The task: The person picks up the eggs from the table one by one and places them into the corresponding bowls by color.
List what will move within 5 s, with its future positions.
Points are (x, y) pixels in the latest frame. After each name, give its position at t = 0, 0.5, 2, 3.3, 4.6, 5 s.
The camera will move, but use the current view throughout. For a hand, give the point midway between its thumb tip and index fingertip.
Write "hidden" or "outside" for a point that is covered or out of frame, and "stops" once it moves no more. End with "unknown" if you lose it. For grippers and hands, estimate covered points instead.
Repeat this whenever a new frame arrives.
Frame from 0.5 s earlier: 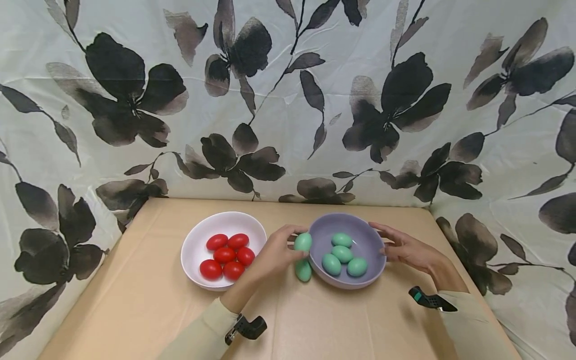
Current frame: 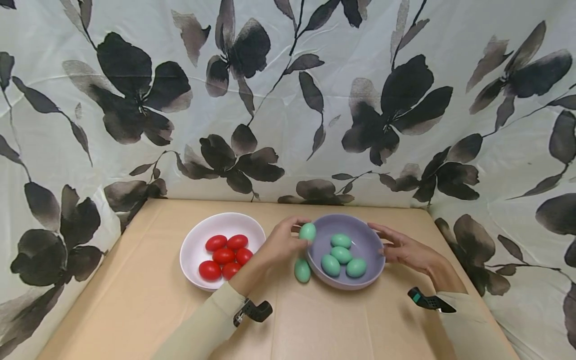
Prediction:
mint green egg: (308, 232) (314, 227) (330, 235) (330, 252) (324, 253) (324, 253)
left hand: (309, 232) (316, 227) (334, 236) (334, 249) (303, 246) (302, 260)

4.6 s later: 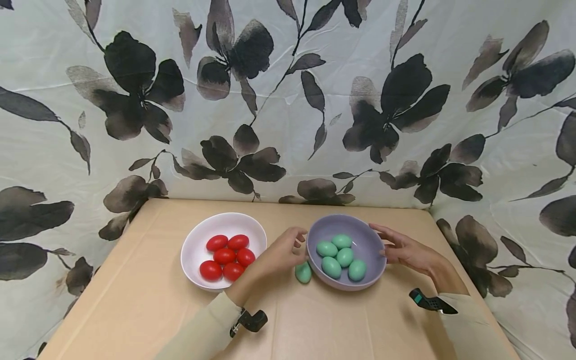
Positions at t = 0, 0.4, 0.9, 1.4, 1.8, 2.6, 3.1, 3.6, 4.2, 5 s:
mint green egg: (303, 272) (303, 272) (303, 269) (303, 269) (303, 269) (300, 249) (300, 236) (303, 236) (317, 238) (332, 244)
left hand: (306, 244) (305, 257) (305, 267) (305, 271) (305, 270) (301, 249) (301, 234) (304, 235) (320, 238) (334, 245)

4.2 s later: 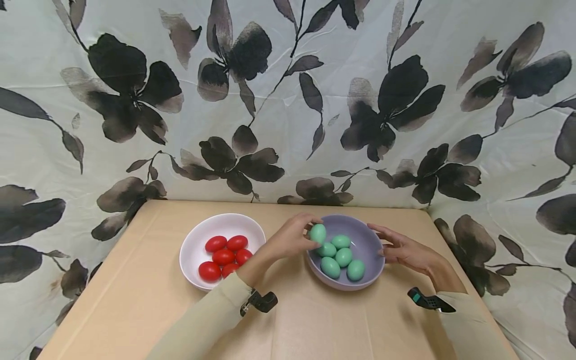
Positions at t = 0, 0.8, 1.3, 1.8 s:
mint green egg: (318, 235) (333, 240) (334, 245) (338, 249)
left hand: (321, 235) (335, 241) (338, 246) (341, 250)

